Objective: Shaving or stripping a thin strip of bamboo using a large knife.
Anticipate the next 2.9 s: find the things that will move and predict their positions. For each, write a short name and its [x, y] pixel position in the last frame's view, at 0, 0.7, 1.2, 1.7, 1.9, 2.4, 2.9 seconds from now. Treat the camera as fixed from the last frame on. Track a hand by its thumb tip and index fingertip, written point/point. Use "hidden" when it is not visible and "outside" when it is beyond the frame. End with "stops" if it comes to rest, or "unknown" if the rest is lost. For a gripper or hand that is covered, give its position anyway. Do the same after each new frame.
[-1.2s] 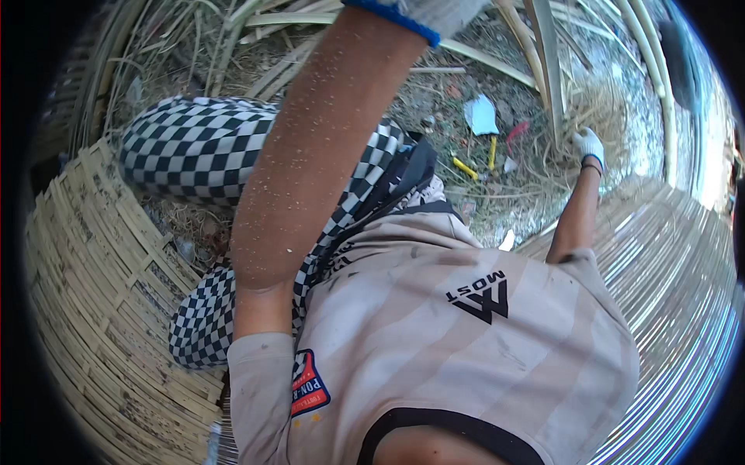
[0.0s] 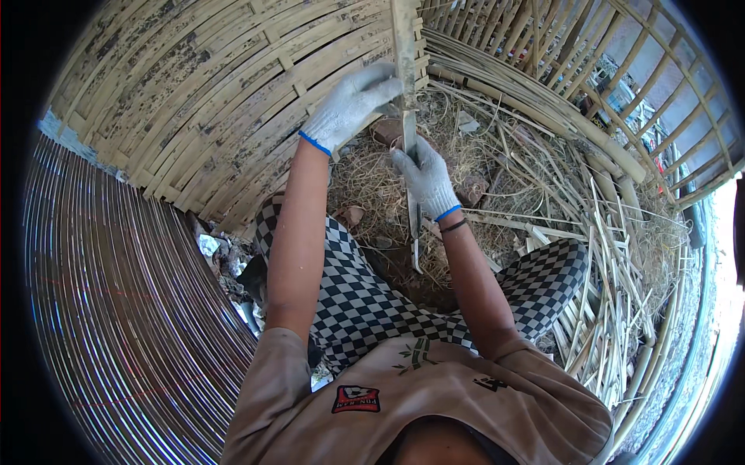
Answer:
long thin bamboo strip: [406, 81] [372, 104] [375, 86] [367, 87] [324, 79] [287, 22] outside
large dark-bladed knife: hidden hidden hidden [416, 199] [415, 211] [424, 197] [473, 138]
left hand: [400, 80]/[402, 73] [387, 104]/[386, 105] outside/[348, 6] outside/[358, 10] [273, 4]/[299, 19] [293, 13]/[315, 35] outside
right hand: [392, 155]/[399, 154] [390, 194]/[408, 171] [390, 189]/[389, 177] [397, 230]/[414, 212] [404, 250]/[421, 234] [416, 226]/[430, 230] [459, 188]/[465, 179]

